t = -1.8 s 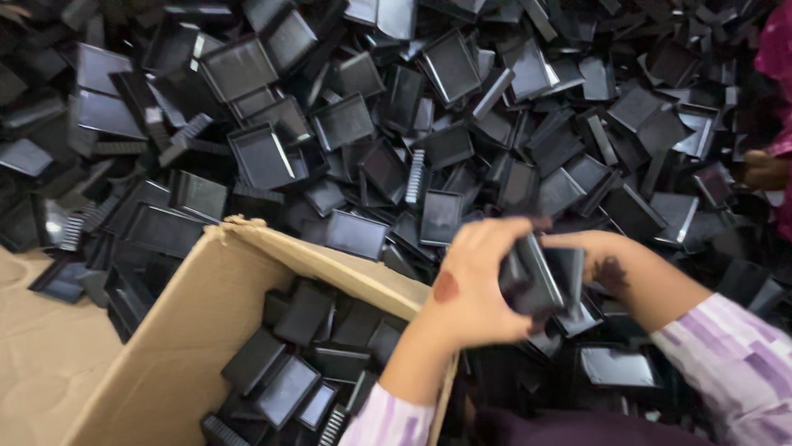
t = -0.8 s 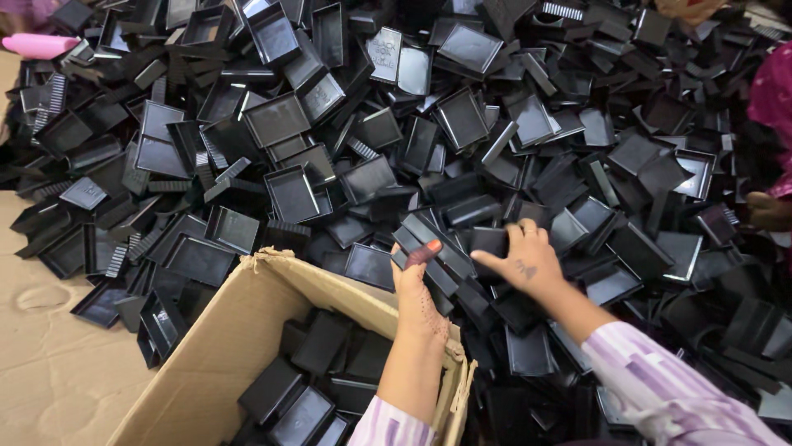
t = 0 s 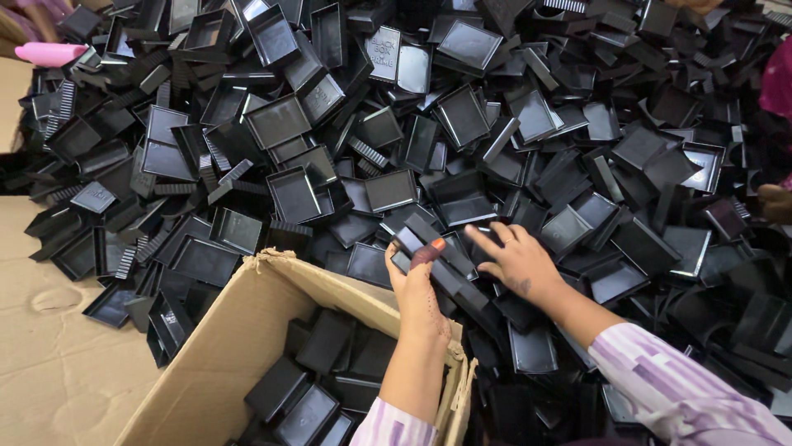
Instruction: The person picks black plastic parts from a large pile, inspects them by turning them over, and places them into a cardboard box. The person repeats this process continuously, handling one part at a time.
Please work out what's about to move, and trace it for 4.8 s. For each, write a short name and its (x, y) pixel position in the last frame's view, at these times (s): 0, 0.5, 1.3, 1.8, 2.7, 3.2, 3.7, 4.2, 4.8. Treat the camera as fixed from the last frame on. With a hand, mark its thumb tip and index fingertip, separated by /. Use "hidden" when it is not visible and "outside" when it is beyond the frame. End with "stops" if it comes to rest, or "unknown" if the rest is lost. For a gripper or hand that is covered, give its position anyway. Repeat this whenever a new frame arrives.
stack of black plastic sleeves: (433, 258) (434, 259) (460, 260) (458, 263) (476, 266) hidden hidden hidden (433, 278)
black ribbed plastic tray: hidden (487, 236) (493, 243) (505, 262) (579, 226) (382, 332) (330, 431) stops
left hand: (437, 247)/(411, 233) (437, 243)/(408, 231) (500, 280)/(454, 223) (498, 276)/(458, 220) (511, 285)/(461, 229) (513, 358)/(516, 290) (528, 386)/(525, 299) (541, 362)/(517, 265) (475, 285)/(389, 240)
right hand: (480, 270)/(470, 228) (477, 263)/(474, 215) (504, 245)/(489, 266) (506, 264)/(491, 210) (570, 231)/(552, 174) (406, 387)/(370, 242) (420, 226)/(402, 159) (466, 270)/(443, 237) (548, 256)/(513, 233)

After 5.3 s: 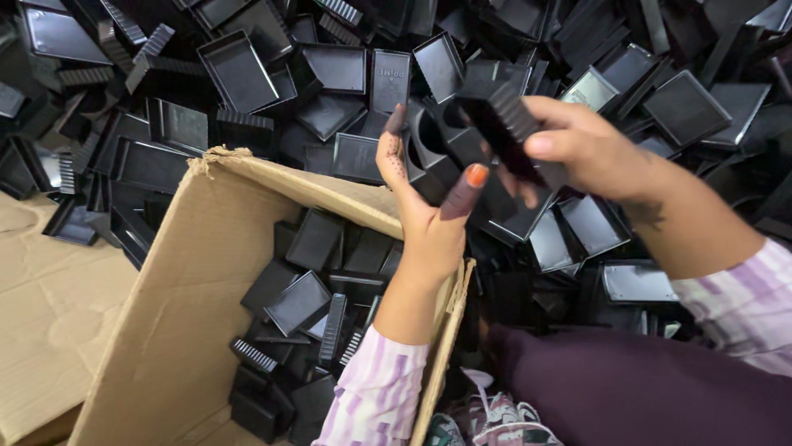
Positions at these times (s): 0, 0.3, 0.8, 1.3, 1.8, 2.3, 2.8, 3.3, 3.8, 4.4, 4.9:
stack of black plastic sleeves: (436, 161) (434, 149) (439, 158) (534, 193) hidden hidden hidden (506, 162) (474, 168) (445, 147) (461, 155)
black ribbed plastic tray: (510, 139) (486, 130) (498, 139) (565, 44) hidden hidden hidden hidden hidden hidden hidden
black ribbed plastic tray: hidden hidden hidden hidden hidden hidden hidden hidden hidden (440, 74) (513, 129)
left hand: (482, 170)/(400, 118) (488, 170)/(400, 118) (495, 179)/(406, 122) (533, 229)/(507, 158) (360, 186)/(320, 145) (474, 181)/(453, 152) (553, 222)/(531, 171) (529, 174)/(492, 113) (474, 157)/(464, 113) (489, 151)/(411, 114) (498, 156)/(444, 108)
right hand: (525, 146)/(488, 142) (505, 188)/(475, 120) (509, 205)/(494, 103) (554, 74)/(550, 23) (217, 94)/(187, 25) outside (407, 78)/(379, 37) (485, 123)/(452, 52) (486, 94)/(484, 53) (447, 97)/(454, 78) (509, 82)/(476, 85)

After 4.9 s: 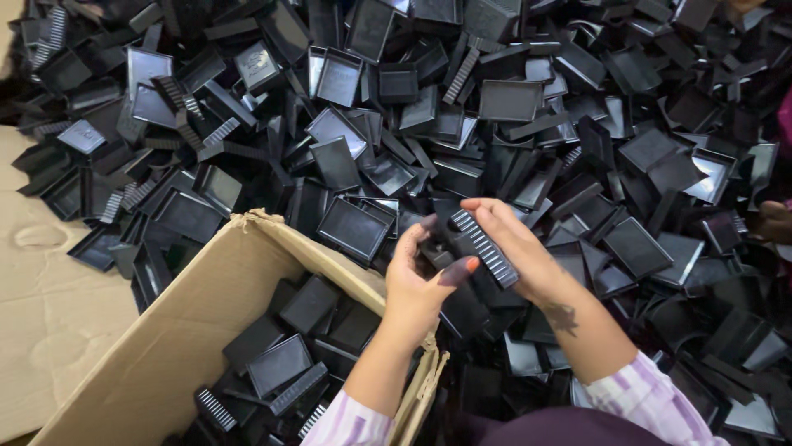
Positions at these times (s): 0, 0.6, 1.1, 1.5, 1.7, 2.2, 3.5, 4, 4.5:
stack of black plastic sleeves: (443, 258) (437, 251) (436, 253) (463, 310) (467, 321) (501, 287) (445, 264) (438, 258) (449, 257)
black ribbed plastic tray: (483, 248) (465, 245) (465, 249) (492, 315) (495, 326) (535, 187) (296, 392) stops
black ribbed plastic tray: hidden hidden hidden hidden hidden hidden (493, 232) (487, 275) (483, 282)
left hand: (472, 265)/(436, 219) (463, 265)/(436, 218) (458, 263)/(436, 218) (487, 295)/(483, 257) (498, 308)/(498, 274) (516, 323)/(501, 276) (480, 266)/(414, 225) (462, 254)/(426, 224) (482, 273)/(446, 225)
right hand: (487, 211)/(463, 207) (470, 273)/(460, 204) (471, 264)/(463, 216) (483, 248)/(476, 261) (497, 245)/(499, 268) (662, 137)/(574, 181) (505, 247)/(486, 179) (491, 314)/(459, 233) (486, 313)/(465, 238)

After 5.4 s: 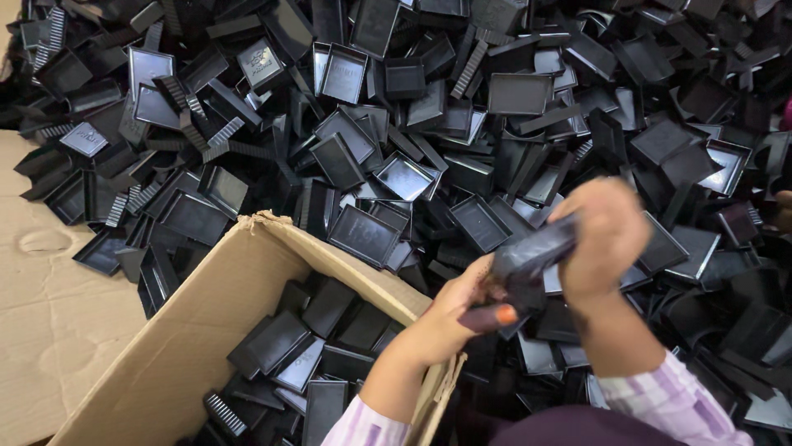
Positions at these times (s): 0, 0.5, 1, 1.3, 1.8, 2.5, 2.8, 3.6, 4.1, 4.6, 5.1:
stack of black plastic sleeves: (520, 297) (511, 290) (502, 284) (479, 274) (466, 259) (450, 247) (443, 256) (446, 254) stops
black ribbed plastic tray: (537, 250) (267, 344) stops
black ribbed plastic case: hidden hidden (519, 235) (475, 249) (454, 253) (438, 258) (427, 257) (433, 257) (436, 254) stops
black ribbed plastic tray: hidden hidden hidden hidden hidden hidden hidden (488, 250) (465, 239) stops
left hand: (528, 325)/(513, 259) (540, 344)/(515, 301) (533, 303)/(472, 238) (508, 289)/(457, 229) (494, 289)/(452, 227) (497, 271)/(452, 238) (468, 252)/(429, 221) (471, 251)/(428, 220) (477, 255)/(431, 219) (480, 252)/(433, 218) (487, 256)/(436, 218)
right hand: (586, 192)/(566, 209) (488, 267)/(502, 209) (502, 248)/(505, 216) (505, 274)/(483, 213) (506, 270)/(477, 220) (495, 249)/(498, 205) (501, 290)/(497, 230) (506, 263)/(477, 229) (495, 264)/(477, 217) (489, 265)/(474, 217) (470, 288)/(482, 223)

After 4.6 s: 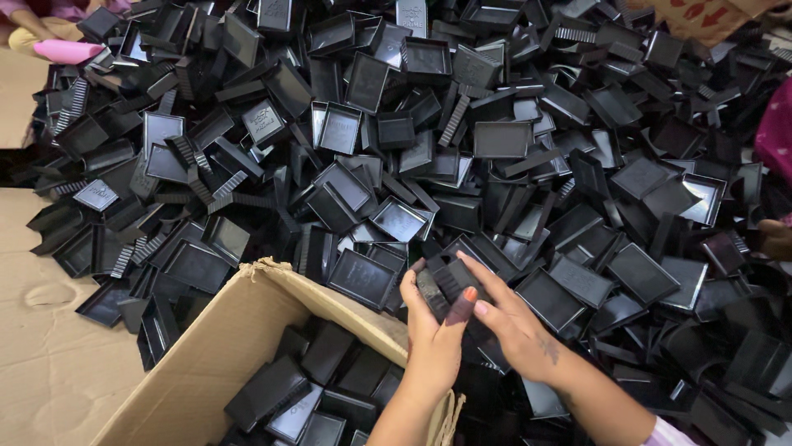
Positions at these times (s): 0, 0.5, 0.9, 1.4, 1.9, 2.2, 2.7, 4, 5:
stack of black plastic sleeves: (439, 291) (440, 291) (453, 307) (451, 309) (453, 314) (453, 314) (458, 321) (434, 325) (390, 292)
black ribbed plastic tray: (458, 280) (458, 281) (476, 267) (487, 277) (489, 282) (488, 282) (493, 296) (486, 299) (419, 295)
left hand: (472, 292)/(426, 260) (479, 296)/(429, 260) (494, 303)/(451, 277) (480, 298)/(452, 287) (488, 302)/(454, 296) (491, 304)/(450, 297) (497, 317)/(454, 305) (452, 313)/(443, 299) (407, 295)/(393, 275)
right hand: (481, 305)/(465, 258) (466, 328)/(474, 263) (489, 319)/(500, 245) (486, 323)/(500, 248) (493, 326)/(509, 259) (494, 330)/(508, 262) (494, 339)/(495, 263) (477, 341)/(490, 255) outside

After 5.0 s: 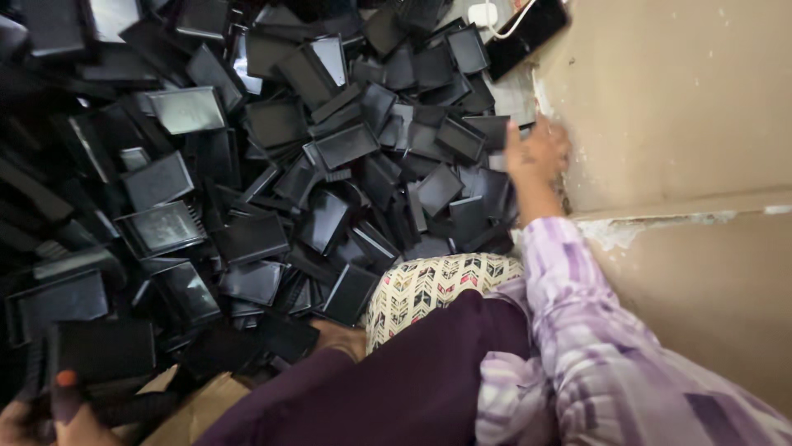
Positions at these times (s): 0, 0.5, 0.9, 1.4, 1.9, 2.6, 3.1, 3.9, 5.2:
stack of black plastic sleeves: (62, 403) (89, 388) (99, 379) (105, 371) (104, 363) (100, 373) (91, 386) (84, 403) (60, 361)
black ribbed plastic tray: (97, 357) (111, 345) (115, 333) (113, 330) (115, 326) (115, 326) (111, 334) (110, 346) (24, 367)
black plastic tray: (490, 131) (502, 112) hidden hidden hidden hidden hidden hidden hidden
small red paper cup of tea: outside outside outside outside outside (436, 55) (515, 102) (531, 137) hidden
left hand: (79, 379)/(37, 394) (103, 364)/(61, 387) (114, 352)/(66, 376) (118, 346)/(66, 369) (124, 342)/(69, 364) (128, 366)/(86, 383) (119, 379)/(77, 390) (108, 379)/(78, 389) (43, 336)/(43, 356)
right hand: (506, 123)/(539, 113) (476, 128)/(528, 102) (280, 7)/outside outside outside (444, 67)/(440, 24) (509, 115)/(519, 80) (520, 145)/(539, 120) (96, 404)/outside

